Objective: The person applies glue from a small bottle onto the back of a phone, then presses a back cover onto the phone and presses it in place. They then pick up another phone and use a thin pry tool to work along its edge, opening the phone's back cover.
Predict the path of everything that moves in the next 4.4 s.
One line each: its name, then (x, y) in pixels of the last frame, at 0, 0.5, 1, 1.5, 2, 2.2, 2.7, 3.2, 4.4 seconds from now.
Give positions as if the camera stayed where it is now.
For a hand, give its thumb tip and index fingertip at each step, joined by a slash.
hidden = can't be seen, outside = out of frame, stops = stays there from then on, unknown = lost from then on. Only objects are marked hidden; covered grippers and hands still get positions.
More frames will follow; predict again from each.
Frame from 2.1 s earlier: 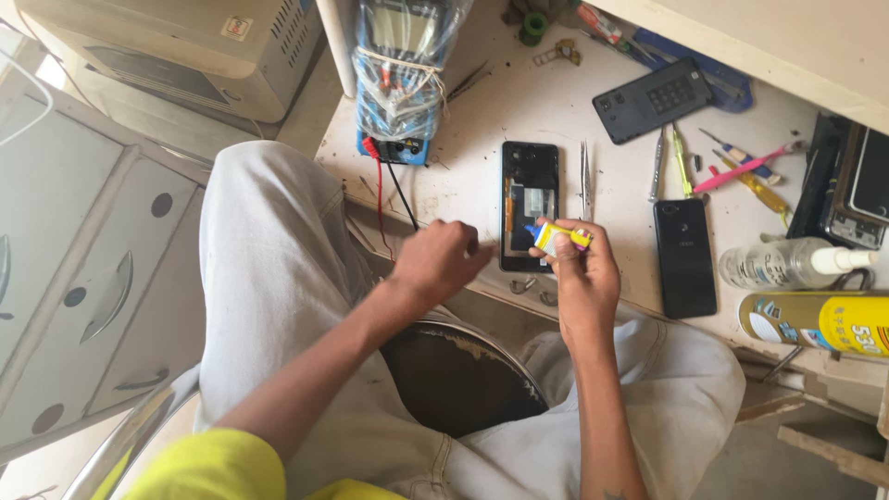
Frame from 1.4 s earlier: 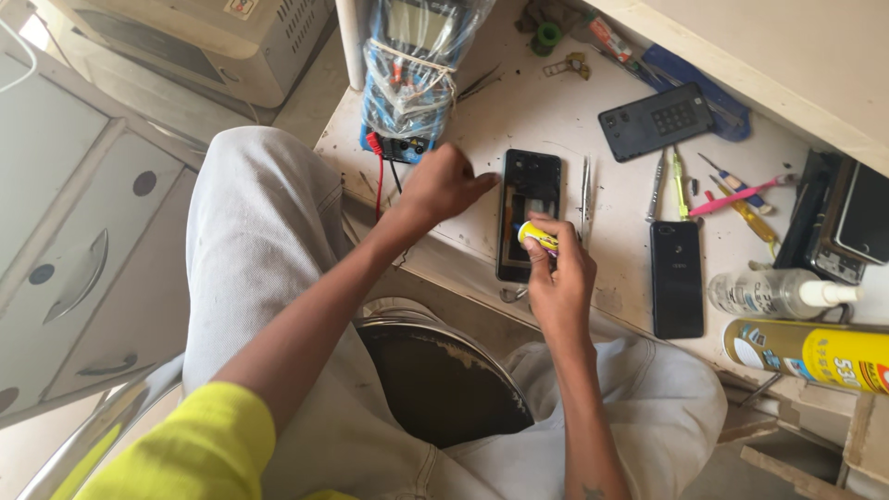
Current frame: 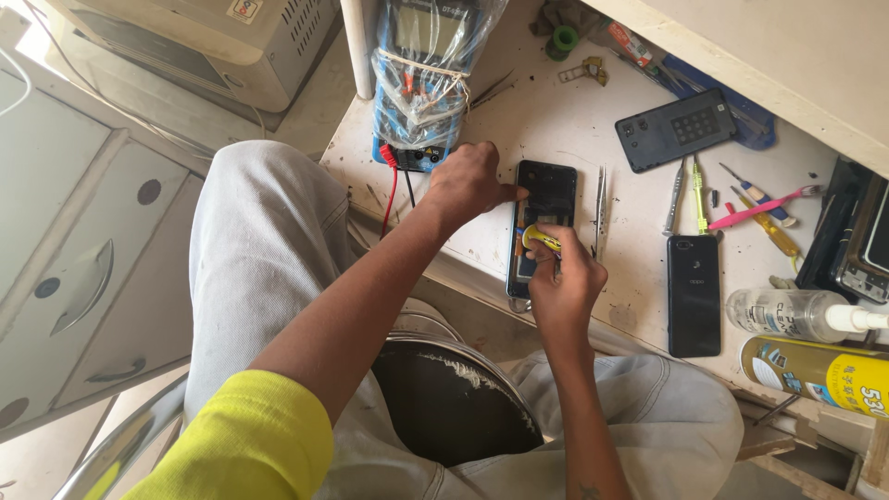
yellow glue tube: (540, 239) (535, 242) (532, 250) (530, 257) (528, 263) (529, 266) (528, 276) (531, 271) (538, 274)
right hand: (540, 245)/(541, 227) (538, 247)/(539, 232) (537, 255)/(536, 238) (539, 266)/(535, 248) (535, 274)/(533, 254) (535, 274)/(534, 258) (531, 284)/(531, 266) (517, 277)/(527, 251) (523, 273)/(533, 261)

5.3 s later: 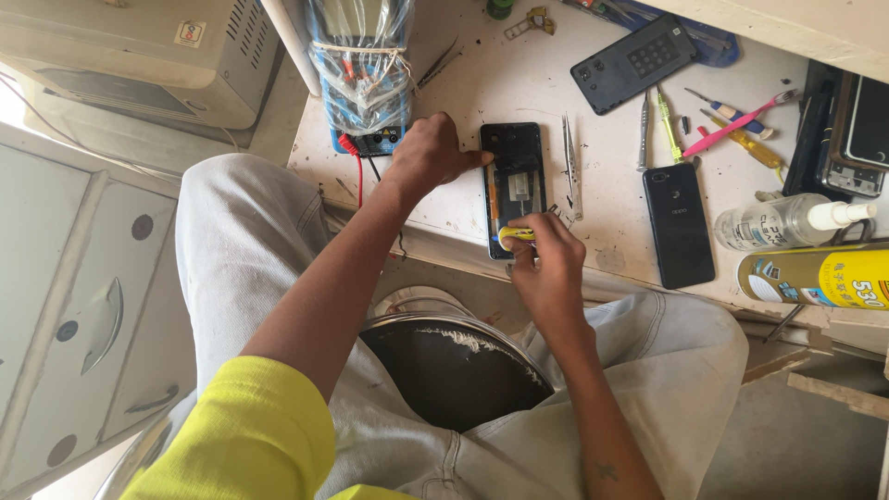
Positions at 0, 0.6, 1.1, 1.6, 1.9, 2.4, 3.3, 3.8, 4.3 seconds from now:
yellow glue tube: (515, 235) (517, 241) (524, 238) (551, 238) (559, 213) (542, 250) (595, 234) (562, 193) (525, 153)
left hand: (490, 161)/(448, 150) (490, 162)/(446, 149) (490, 160)/(444, 151) (488, 162)/(445, 162) (491, 146)/(453, 171) (484, 155)/(451, 163) (486, 159)/(451, 160) (486, 143)/(455, 165) (478, 131)/(460, 170)
right hand: (509, 236)/(513, 225) (509, 244)/(512, 232) (513, 241)/(519, 230) (537, 247)/(540, 234) (544, 216)/(544, 206) (528, 257)/(532, 244) (581, 240)/(584, 227) (547, 198)/(548, 184) (515, 159)/(522, 140)

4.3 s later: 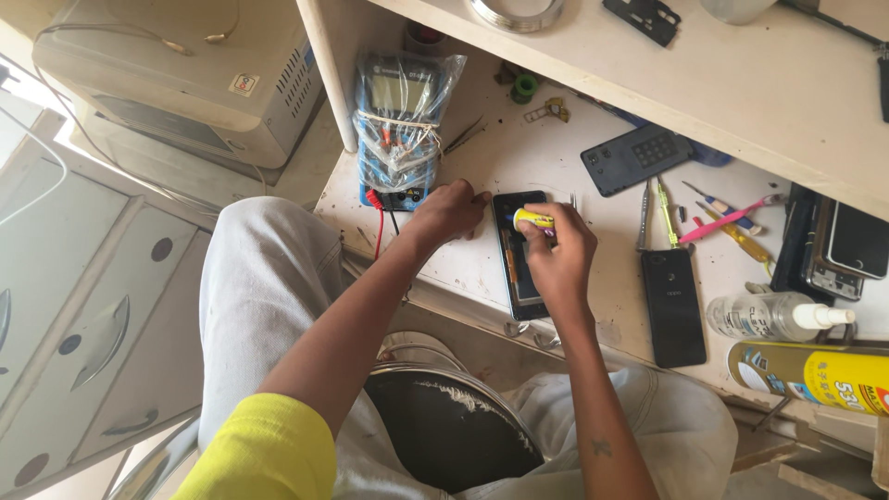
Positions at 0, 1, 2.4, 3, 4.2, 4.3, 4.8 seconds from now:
yellow glue tube: (533, 219) (530, 197) (527, 212) (536, 210) (521, 201) stops
left hand: (490, 192)/(470, 225) (497, 190)/(472, 206) (498, 192)/(475, 210) (492, 261)/(471, 251) (524, 296)/(508, 251) stops
right hand: (524, 224)/(532, 208) (521, 198)/(530, 189) (518, 214)/(529, 204) (525, 208)/(527, 204) (516, 205)/(520, 193) stops

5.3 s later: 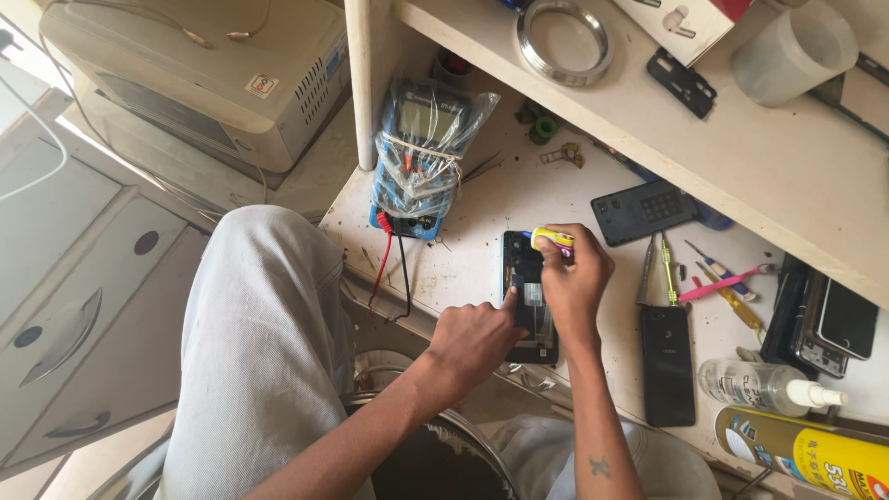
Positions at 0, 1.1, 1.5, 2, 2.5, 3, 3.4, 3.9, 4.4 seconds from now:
yellow glue tube: (551, 239) (568, 240) (579, 240) (604, 242) (585, 246) (579, 239) (587, 253) (562, 252) (538, 256)
left hand: (522, 334)/(510, 287) (520, 345)/(511, 287) (522, 346)/(511, 287) (521, 351)/(510, 288) (520, 353)/(511, 289) (522, 351)/(512, 288) (522, 350)/(514, 288) (528, 353)/(511, 287) (531, 355)/(510, 287)
right hand: (542, 238)/(550, 230) (560, 240)/(567, 231) (570, 240)/(579, 233) (589, 240)/(597, 232) (578, 247)/(584, 241) (572, 242)/(578, 235) (578, 253)/(587, 246) (551, 250)/(559, 244) (531, 256)/(539, 246)

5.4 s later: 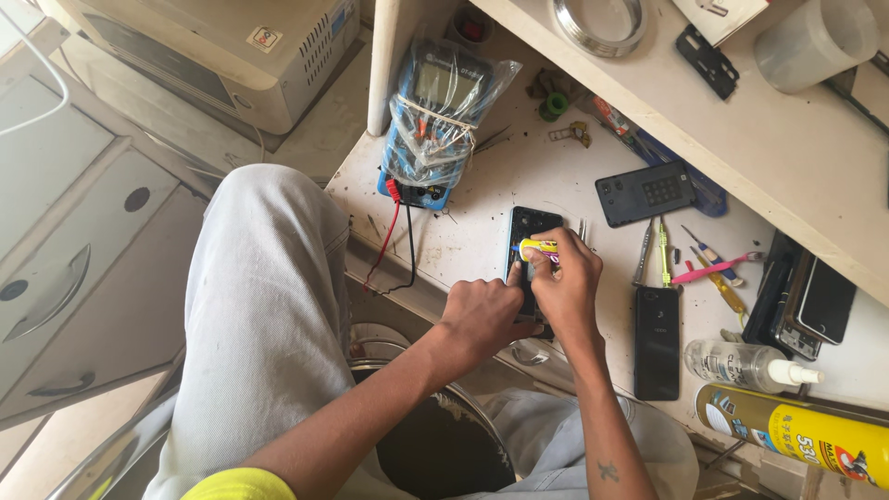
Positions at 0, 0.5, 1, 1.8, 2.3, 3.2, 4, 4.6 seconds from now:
yellow glue tube: (538, 249) (541, 242) (543, 244) (539, 257) (576, 262) (615, 369) outside outside
small blue glue cap: hidden hidden hidden hidden hidden hidden (581, 493) outside
left hand: (537, 334)/(511, 262) (539, 334)/(512, 261) (539, 334)/(511, 266) (543, 345)/(507, 260) (551, 339)/(509, 261) (532, 294)/(551, 267) outside/(601, 472) outside
right hand: (532, 249)/(536, 239) (536, 244)/(541, 232) (537, 244)/(543, 234) (531, 259)/(538, 247) (568, 260)/(577, 250) (624, 372)/(623, 355) outside/(678, 488) outside

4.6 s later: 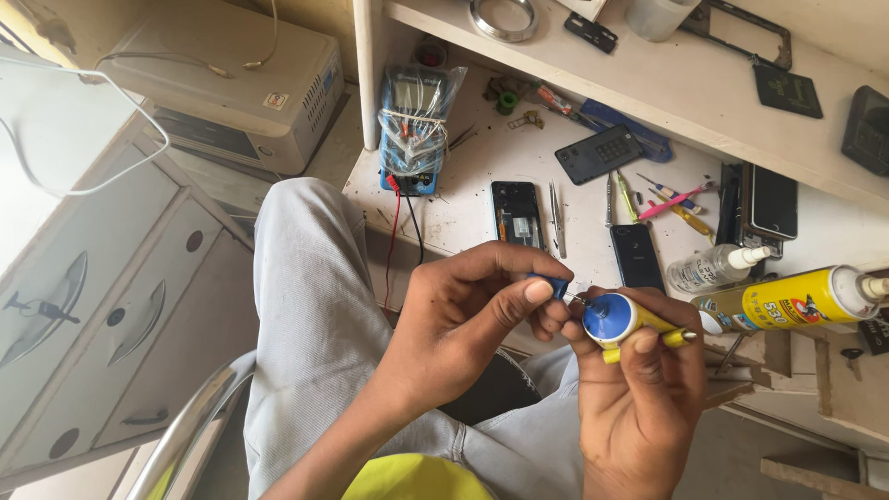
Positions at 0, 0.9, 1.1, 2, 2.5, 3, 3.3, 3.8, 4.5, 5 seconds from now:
yellow glue tube: (629, 324) (623, 323) (621, 321) (602, 321) (567, 311) (535, 296) (546, 297) (516, 295) (478, 203) (437, 174)
small blue glue cap: (556, 286) (547, 284) (547, 285) (553, 306) (529, 304) (501, 293) (513, 292) (485, 291) (453, 205) hidden
left hand: (541, 287)/(562, 273) (537, 289)/(556, 276) (537, 289)/(555, 273) (532, 311)/(554, 290) (497, 313)/(522, 302) (502, 276)/(492, 316) (500, 278)/(500, 306) (478, 277)/(469, 310) (446, 195)/(451, 226) (437, 191)/(450, 206)
right hand: (651, 333)/(630, 305) (642, 330)/(632, 298) (640, 326)/(627, 295) (588, 330)/(597, 304) (559, 313)/(556, 294) (518, 294)/(520, 288) (535, 292)/(532, 285) (503, 293)/(499, 289) (525, 226)/(539, 211) (605, 193)/(585, 160)

